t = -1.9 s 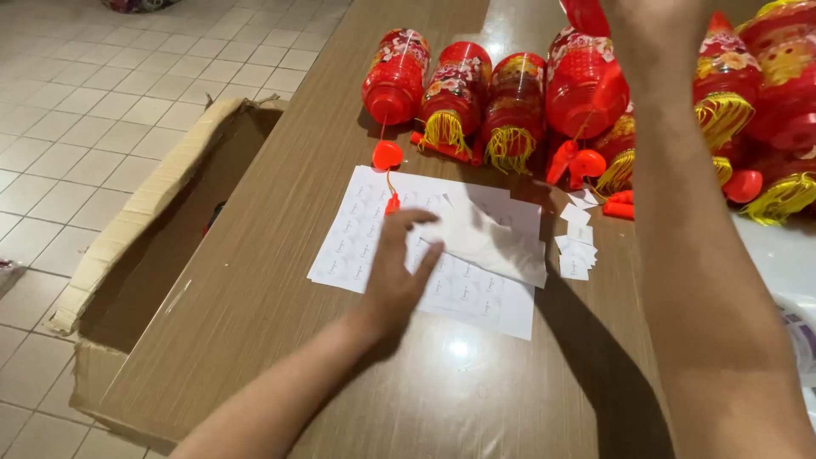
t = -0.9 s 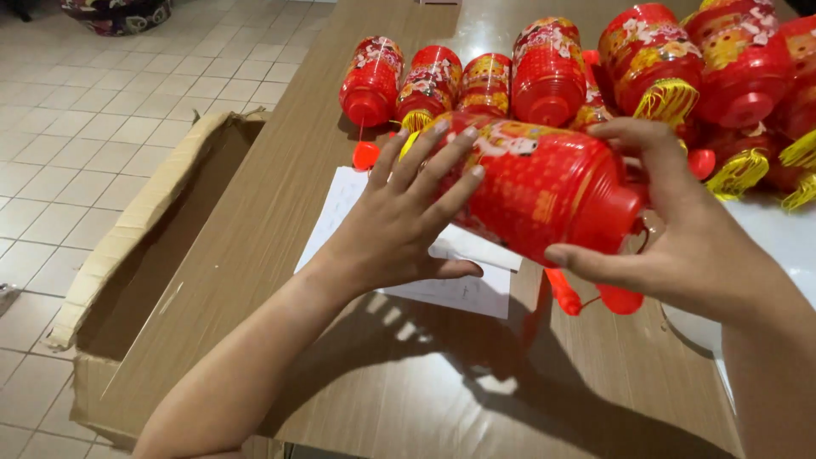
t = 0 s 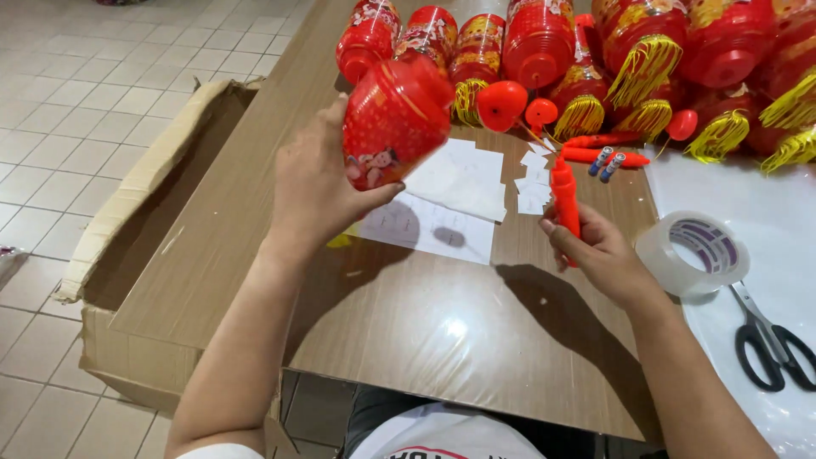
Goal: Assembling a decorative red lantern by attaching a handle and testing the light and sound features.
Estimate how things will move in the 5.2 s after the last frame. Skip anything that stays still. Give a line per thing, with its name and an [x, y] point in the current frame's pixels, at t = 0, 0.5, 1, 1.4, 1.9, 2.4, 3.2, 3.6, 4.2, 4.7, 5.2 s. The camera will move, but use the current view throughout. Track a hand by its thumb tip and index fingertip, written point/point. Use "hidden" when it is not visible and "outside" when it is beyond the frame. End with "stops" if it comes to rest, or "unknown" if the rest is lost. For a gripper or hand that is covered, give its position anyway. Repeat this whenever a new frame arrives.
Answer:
red lantern with yellow tassel: [393, 124] [402, 154] [396, 165] stops
red plastic lantern handle: [566, 210] [546, 235] [531, 262] [521, 254] [516, 251] [522, 256] [526, 251] [521, 246] [531, 240] [559, 233] [500, 242]
left hand: [402, 192]/[348, 103] [408, 200]/[410, 127] [511, 264]/[513, 237] [494, 240]/[485, 247] [485, 238]/[475, 242] [492, 244]/[477, 253] [498, 256]/[495, 236] [500, 245]/[491, 238] [504, 248]/[501, 225] [497, 237]/[492, 220] [506, 259]/[509, 234]
right hand: [547, 231]/[539, 225] [556, 244]/[540, 243] [536, 258]/[520, 266] [514, 267]/[515, 265] [515, 267]/[529, 264] [529, 261]/[527, 260] [536, 259]/[528, 252] [537, 260]/[534, 241] [539, 254]/[539, 231] [542, 242]/[548, 222] [521, 265]/[527, 216]

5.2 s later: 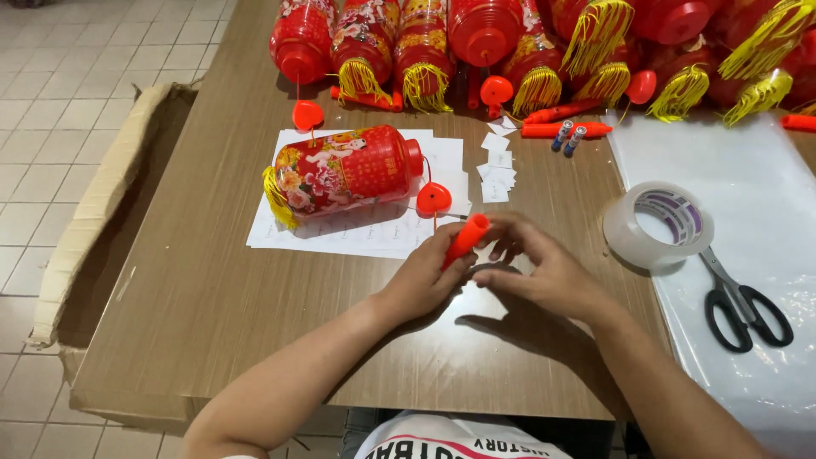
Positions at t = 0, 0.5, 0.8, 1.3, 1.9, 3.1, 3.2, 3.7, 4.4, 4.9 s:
red plastic lantern handle: [463, 242] [445, 230] [448, 229] [454, 237] [454, 238] [453, 228] [462, 239] [527, 226] [492, 255] [493, 257]
blue AA battery: [561, 136] [561, 136] [561, 141] [480, 210] [465, 216] hidden hidden hidden hidden hidden
blue AA battery: [574, 142] [574, 142] [570, 144] [509, 222] [489, 230] [470, 206] [482, 220] [520, 194] hidden hidden
left hand: [471, 260]/[472, 232] [457, 244]/[456, 232] [458, 244]/[456, 233] [463, 252]/[463, 228] [460, 253]/[464, 228] [457, 250]/[450, 226] [467, 261]/[458, 229] [452, 276]/[464, 254] [460, 264]/[462, 241] [464, 266]/[462, 245]
right hand: [483, 269]/[484, 217] [560, 132]/[570, 110] [566, 128]/[571, 122] [498, 204]/[489, 185] [476, 218]/[463, 193] [468, 249]/[463, 216] [475, 246]/[467, 223] [529, 217]/[519, 204] [484, 269]/[478, 242] [482, 266]/[476, 245]

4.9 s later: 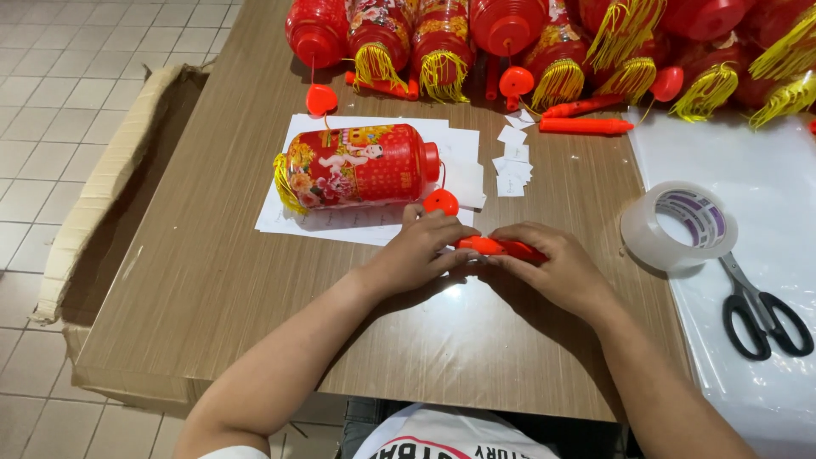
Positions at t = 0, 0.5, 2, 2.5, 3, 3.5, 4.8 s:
red plastic lantern handle: [507, 250] [503, 259] [508, 245] [503, 240] [495, 248] [507, 263] [557, 214]
left hand: [477, 258]/[476, 237] [478, 263]/[482, 239] [468, 247]/[471, 225] [470, 244]/[467, 226] [475, 253]/[468, 238] [479, 258]/[481, 239] [375, 200]/[362, 123]
right hand: [496, 259]/[490, 238] [497, 278]/[505, 246] [505, 258]/[506, 248] [504, 249]/[503, 243] [506, 251]/[499, 259] [505, 248]/[489, 261] [566, 206]/[543, 194]

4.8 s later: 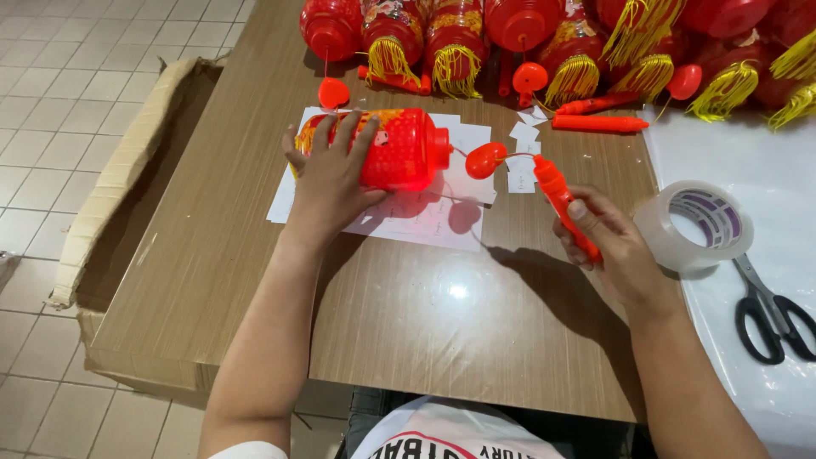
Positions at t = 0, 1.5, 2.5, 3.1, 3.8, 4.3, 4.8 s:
red lantern with yellow tassel: [372, 149] [487, 204] [500, 196] [490, 207] [489, 219] [518, 240] [520, 245]
red plastic lantern handle: [567, 212] [560, 218] [598, 223] [579, 244] [588, 222] [580, 205] [566, 196]
left hand: [384, 195]/[373, 118] [448, 254]/[457, 168] [469, 225]/[480, 197] [465, 237]/[474, 214] [470, 259]/[468, 182] [470, 212]/[471, 257] [490, 295]/[501, 224]
right hand: [576, 204]/[553, 192] [523, 264]/[529, 217] [584, 240]/[559, 175] [556, 268]/[546, 183] [541, 272]/[545, 197] [563, 208]/[531, 202] [558, 200]/[515, 216]

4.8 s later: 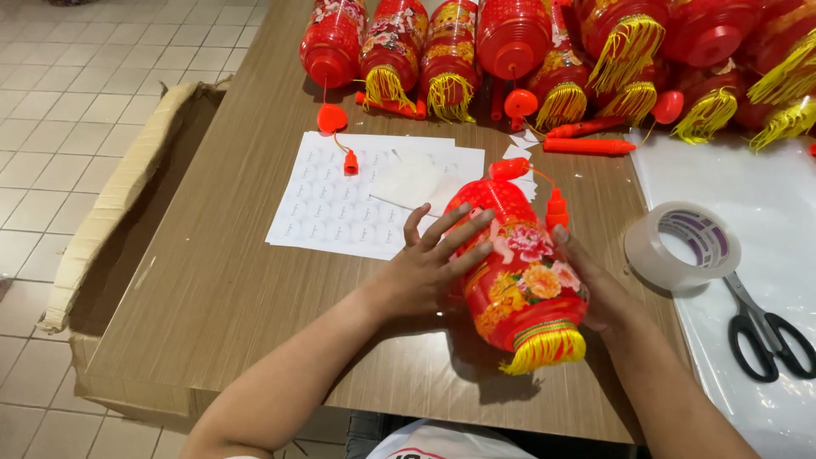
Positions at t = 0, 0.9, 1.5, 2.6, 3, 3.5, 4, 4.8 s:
red lantern with yellow tassel: [514, 265] [437, 185] [424, 180] [336, 150] [340, 148] [353, 150] [354, 139] [346, 143]
red plastic lantern handle: [557, 217] [568, 245] [559, 248] [560, 255] [554, 245] [563, 249] [563, 245] [551, 245]
left hand: [486, 314]/[495, 244] [406, 207]/[394, 168] [371, 184]/[401, 159] [274, 159]/[336, 139] [268, 164]/[333, 141] [287, 156]/[348, 142] [291, 153]/[353, 135] [286, 148]/[344, 137]
right hand: [549, 220]/[509, 235] [558, 221]/[548, 244] [550, 229]/[537, 249] [549, 232]/[538, 228] [562, 230]/[533, 223] [547, 235]/[546, 225] [570, 218]/[546, 212] [560, 215]/[532, 224]

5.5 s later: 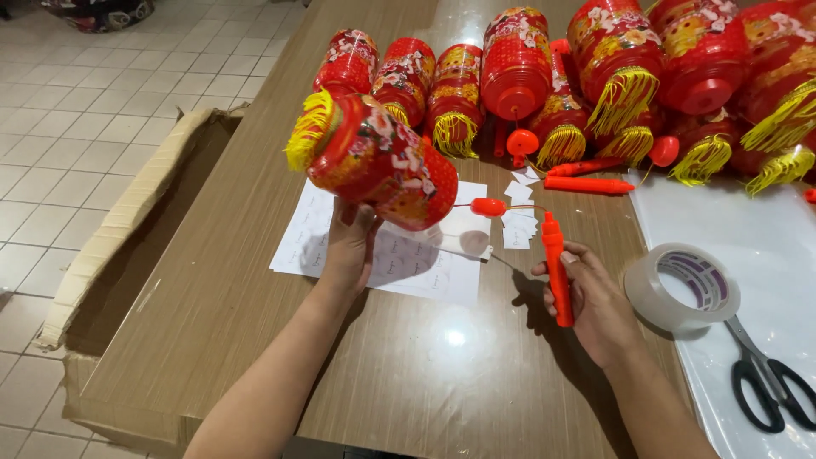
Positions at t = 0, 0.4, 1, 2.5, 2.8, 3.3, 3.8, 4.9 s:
red lantern with yellow tassel: [380, 162] [479, 256] [458, 252] [379, 219] stops
red plastic lantern handle: [557, 269] [558, 272] [526, 284] [503, 314] [500, 315] [492, 300] stops
left hand: [368, 196]/[355, 160] [446, 278]/[456, 223] [413, 265]/[453, 223] [475, 314]/[480, 293] [472, 313]/[472, 300] [466, 303]/[457, 283] [470, 301]/[463, 280] [467, 302]/[452, 290]
right hand: [566, 256]/[554, 248] [563, 261]/[550, 252] [520, 279]/[513, 261] [496, 323]/[484, 316] [491, 327]/[482, 313] [513, 314]/[493, 305] [501, 322]/[496, 302] [499, 313]/[496, 297]

